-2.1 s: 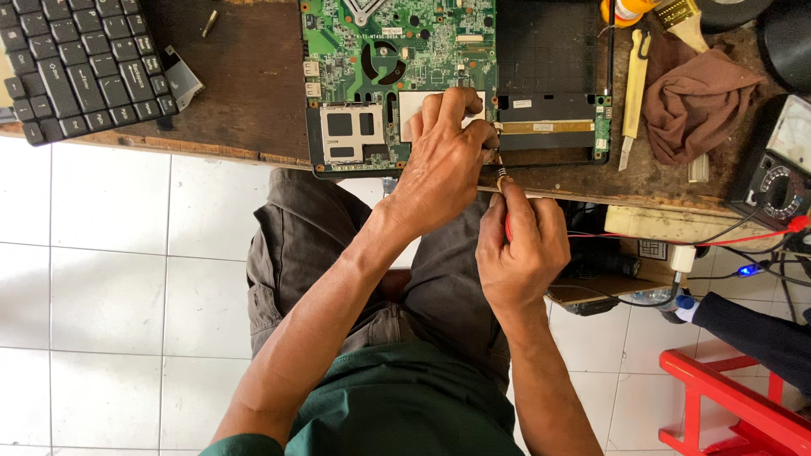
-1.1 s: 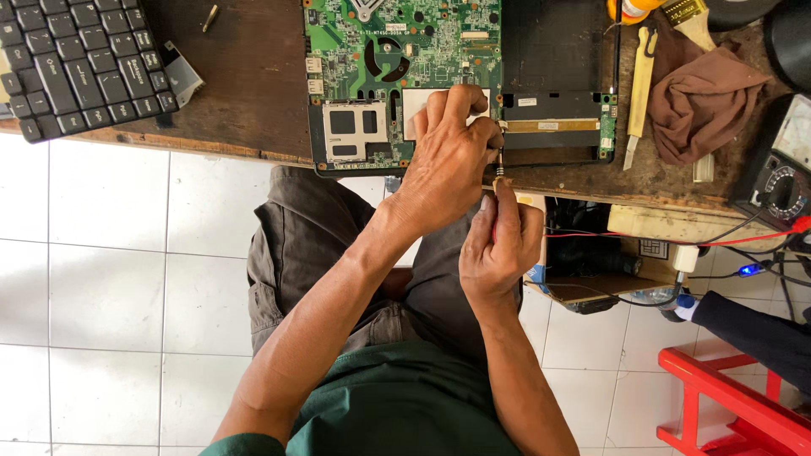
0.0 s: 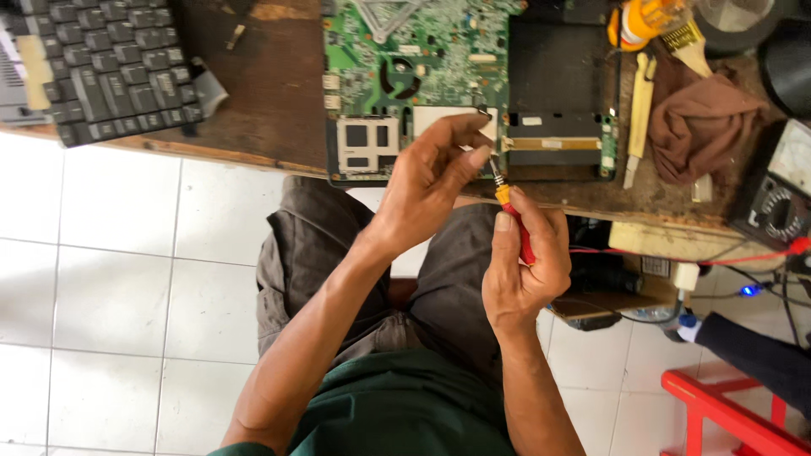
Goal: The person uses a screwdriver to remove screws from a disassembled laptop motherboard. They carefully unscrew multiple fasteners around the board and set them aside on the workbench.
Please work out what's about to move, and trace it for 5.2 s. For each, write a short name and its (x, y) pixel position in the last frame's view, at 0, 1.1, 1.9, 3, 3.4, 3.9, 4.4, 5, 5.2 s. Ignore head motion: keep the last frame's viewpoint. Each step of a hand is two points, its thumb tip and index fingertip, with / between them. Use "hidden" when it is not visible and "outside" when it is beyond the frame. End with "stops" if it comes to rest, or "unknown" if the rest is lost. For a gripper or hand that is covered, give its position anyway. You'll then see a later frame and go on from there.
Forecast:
red and yellow screwdriver: (511, 210) (533, 188) (522, 190) (500, 179) (507, 172) (500, 176) (515, 177) (505, 176) (519, 185)
left hand: (483, 160)/(483, 124) (269, 58)/(265, 45) (458, 162)/(463, 132) (460, 161)/(466, 132) (463, 170)/(470, 151) (474, 188)/(466, 174) (465, 183)/(461, 165) (468, 188)/(464, 172) (455, 179)/(473, 169)
right hand: (505, 214)/(514, 193) (529, 189)/(557, 176) (511, 181)/(531, 168) (479, 179)/(486, 164) (493, 173)/(499, 153) (471, 180)/(492, 153) (479, 162)/(500, 164) (500, 189)/(499, 163) (490, 166)/(495, 166)

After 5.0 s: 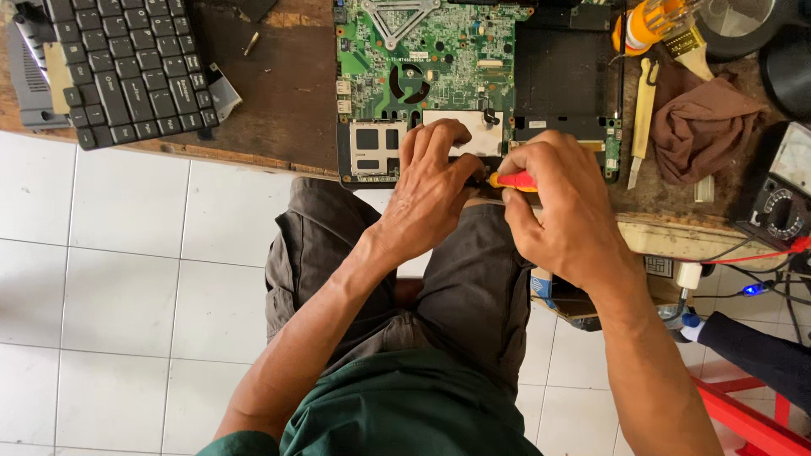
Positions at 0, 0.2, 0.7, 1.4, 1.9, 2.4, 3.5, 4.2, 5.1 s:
red and yellow screwdriver: (512, 180) (526, 189) (516, 181) (524, 181) (535, 182) (539, 177) (573, 140) (566, 129) (560, 127)
left hand: (474, 191)/(471, 176) (462, 183)/(479, 173) (467, 189)/(475, 178) (466, 186)/(473, 180) (471, 194)/(477, 174) (479, 184)/(470, 174) (272, 66)/(266, 31) (490, 123)/(512, 119) (499, 130)/(516, 120)
right hand: (506, 193)/(506, 168) (497, 170)/(502, 171) (502, 187)/(508, 162) (510, 185)/(518, 162) (518, 175)/(528, 158) (526, 169)/(540, 146) (569, 131)/(582, 124) (560, 113)/(568, 106) (553, 112)/(562, 117)

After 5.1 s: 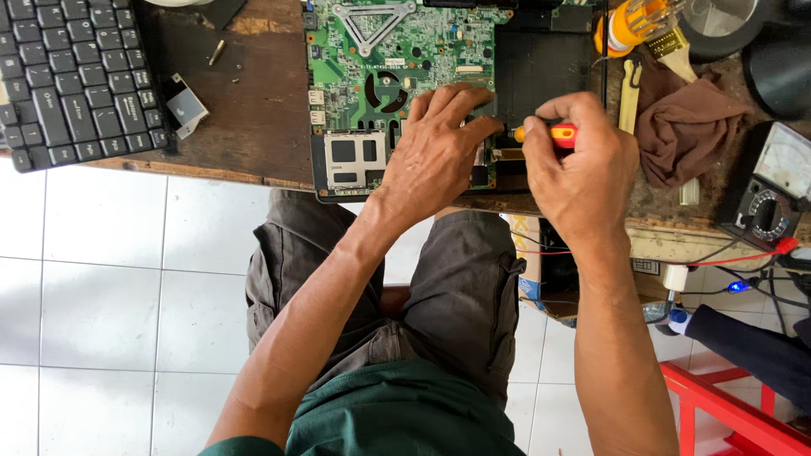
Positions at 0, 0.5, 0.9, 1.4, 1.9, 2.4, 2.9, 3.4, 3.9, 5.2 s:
red and yellow screwdriver: (541, 134) (533, 116) (538, 123) (538, 121) (539, 123) (541, 124) (545, 131) (539, 125) (547, 124) (579, 147)
left hand: (481, 136)/(497, 126) (483, 132)/(487, 126) (481, 136)/(494, 125) (479, 140)/(495, 125) (487, 142)/(489, 126) (482, 144)/(479, 130) (486, 145)/(483, 131) (487, 143)/(484, 130) (484, 142)/(483, 133) (485, 129)/(492, 113)
right hand: (534, 118)/(543, 123) (509, 111)/(518, 89) (508, 103)/(524, 108) (523, 125)/(533, 99) (527, 128)/(538, 104) (495, 120)/(530, 106) (519, 112)/(531, 118) (532, 134)/(537, 109) (513, 124)/(544, 97) (578, 141)/(590, 119)

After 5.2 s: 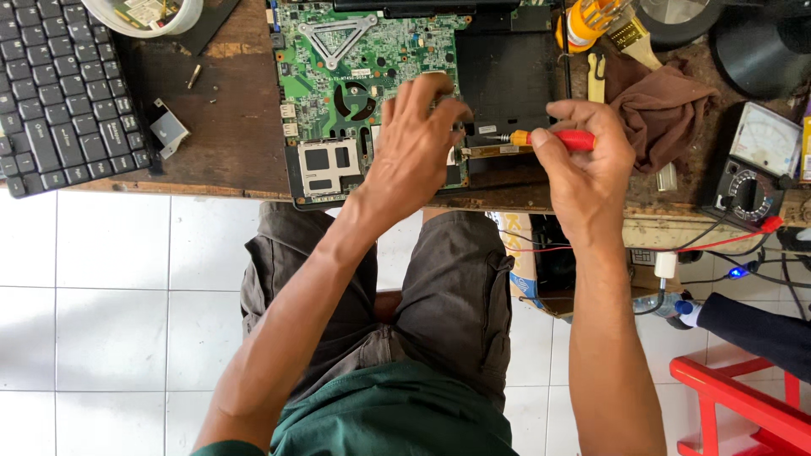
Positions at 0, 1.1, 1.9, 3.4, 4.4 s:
red and yellow screwdriver: (542, 139) (555, 155) (551, 125) (511, 160) (518, 159)
opened laptop with exposed green motherboard: (427, 100) (427, 100) (427, 100) (441, 144) (438, 145)
left hand: (455, 130)/(459, 113) (433, 120)/(449, 119) (225, 133)/(235, 113) (311, 164)/(285, 129) (312, 143)/(289, 103)
right hand: (540, 133)/(551, 112) (555, 149)/(565, 132) (555, 122)/(552, 115) (510, 170)/(510, 151) (517, 165)/(525, 151)

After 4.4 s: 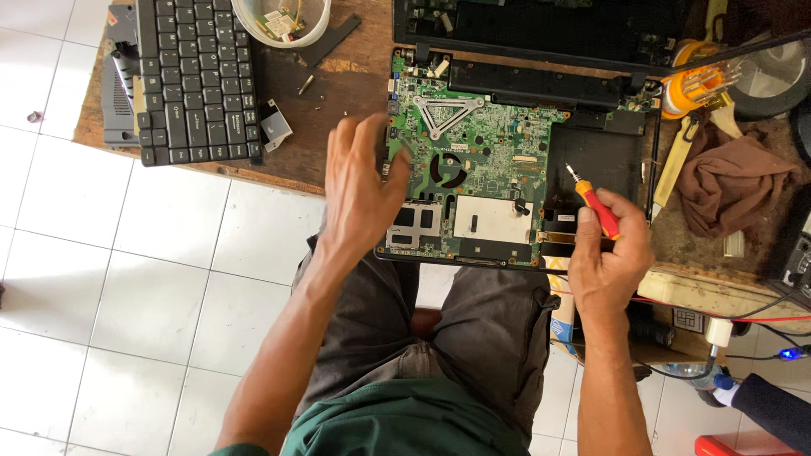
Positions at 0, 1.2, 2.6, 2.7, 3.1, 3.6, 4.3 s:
red and yellow screwdriver: (593, 203) (627, 30) (426, 55) (430, 53) (424, 57) (434, 56) (428, 53)
left hand: (399, 158)/(387, 120) (432, 122)/(401, 65) (432, 120)/(384, 51) (434, 118)/(383, 51) (434, 118)/(398, 60) (428, 97)/(412, 64) (424, 98)/(402, 67)
right hand: (591, 208)/(601, 197) (599, 12)/outside (411, 57)/(422, 48) (384, 46)/(429, 53) (413, 60)/(417, 46) (405, 52)/(416, 47) (389, 36)/(420, 56)

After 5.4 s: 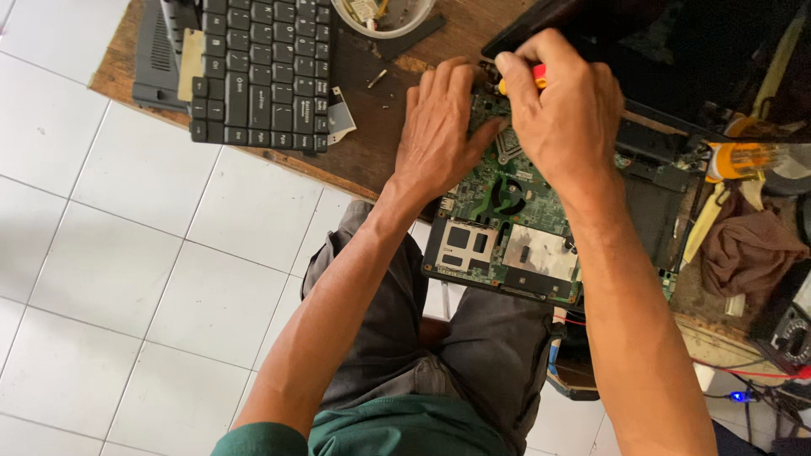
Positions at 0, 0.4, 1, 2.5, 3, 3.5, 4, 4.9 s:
red and yellow screwdriver: (525, 79) (521, 77) (523, 77) (523, 78) (524, 78) (526, 81) (526, 73) (496, 78)
right hand: (500, 54)/(518, 69) (509, 76)/(522, 63) (506, 77)/(523, 57) (512, 80)/(530, 60) (507, 81)/(524, 60) (510, 66)/(520, 66) (504, 58)/(516, 63) (507, 74)/(519, 92)

